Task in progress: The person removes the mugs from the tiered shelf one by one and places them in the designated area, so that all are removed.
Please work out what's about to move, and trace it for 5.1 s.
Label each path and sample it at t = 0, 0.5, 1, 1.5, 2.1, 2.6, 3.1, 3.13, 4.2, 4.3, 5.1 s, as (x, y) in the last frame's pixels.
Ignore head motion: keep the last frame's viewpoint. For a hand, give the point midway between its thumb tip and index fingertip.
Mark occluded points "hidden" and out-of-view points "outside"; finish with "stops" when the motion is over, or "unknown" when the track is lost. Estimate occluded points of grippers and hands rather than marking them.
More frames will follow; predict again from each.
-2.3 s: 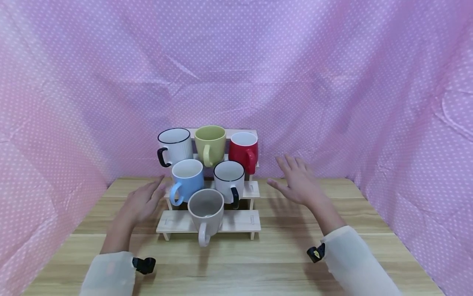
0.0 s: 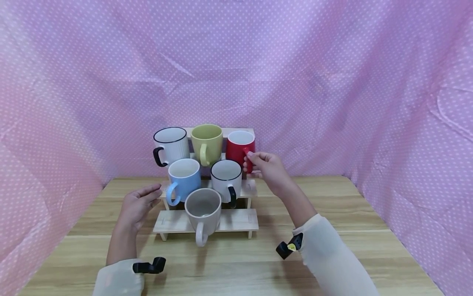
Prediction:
red mug: (240, 149) (242, 149) (245, 151) (251, 151) (283, 147) (302, 157) (311, 165) (311, 165) (323, 176) stops
right hand: (244, 158) (250, 157) (254, 156) (263, 158) (290, 156) (309, 165) (319, 173) (320, 174) (333, 182) stops

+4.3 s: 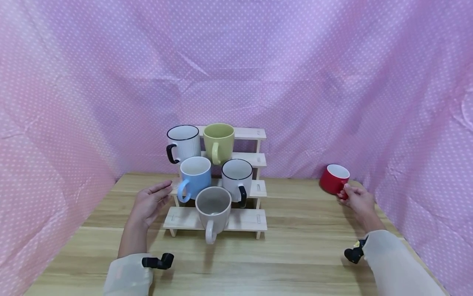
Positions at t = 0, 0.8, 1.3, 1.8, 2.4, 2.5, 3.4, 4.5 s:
right hand: (345, 187) (346, 186) (347, 171) (326, 155) (288, 148) (281, 147) (235, 151) (210, 158)

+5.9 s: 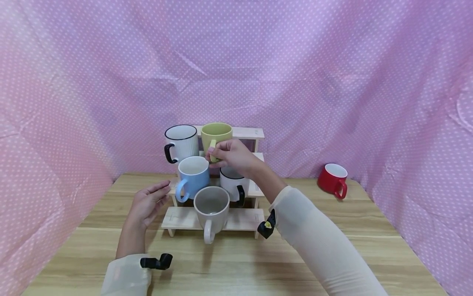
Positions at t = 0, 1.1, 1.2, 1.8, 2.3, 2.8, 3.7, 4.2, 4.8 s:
yellow-green mug: (217, 141) (215, 139) (213, 139) (217, 129) (232, 121) (256, 122) (291, 137) (294, 153) (300, 169)
right hand: (206, 154) (207, 146) (209, 145) (218, 137) (234, 129) (257, 130) (293, 145) (298, 159) (302, 173)

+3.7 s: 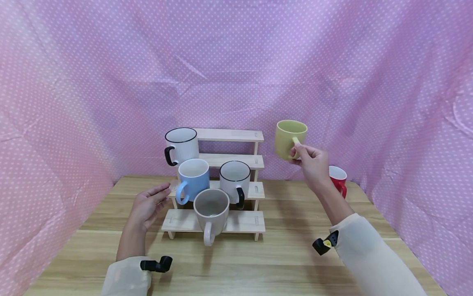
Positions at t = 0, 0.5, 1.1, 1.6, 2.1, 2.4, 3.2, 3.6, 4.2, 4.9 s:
yellow-green mug: (290, 140) (293, 155) (299, 171) (303, 177) (308, 176) stops
right hand: (292, 147) (297, 161) (301, 175) (307, 181) (312, 181) (314, 182) (317, 186) (317, 187) (318, 187) (324, 173)

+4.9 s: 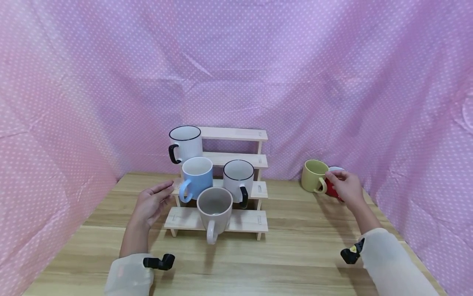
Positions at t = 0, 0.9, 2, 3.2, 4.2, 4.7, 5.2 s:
right hand: (328, 174) (269, 152) (203, 155) (167, 155) (163, 158) (165, 154) (167, 148)

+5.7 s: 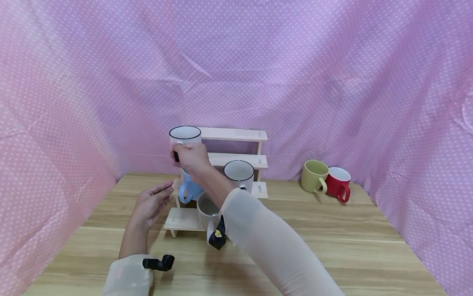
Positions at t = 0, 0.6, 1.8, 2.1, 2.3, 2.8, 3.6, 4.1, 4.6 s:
white mug with black rim and handle: (186, 141) (173, 143) (205, 126) (224, 122) (237, 122) (271, 123) (293, 140) (293, 156) (293, 170)
right hand: (167, 149) (168, 153) (206, 135) (225, 131) (239, 128) (274, 130) (295, 147) (296, 163) (294, 176)

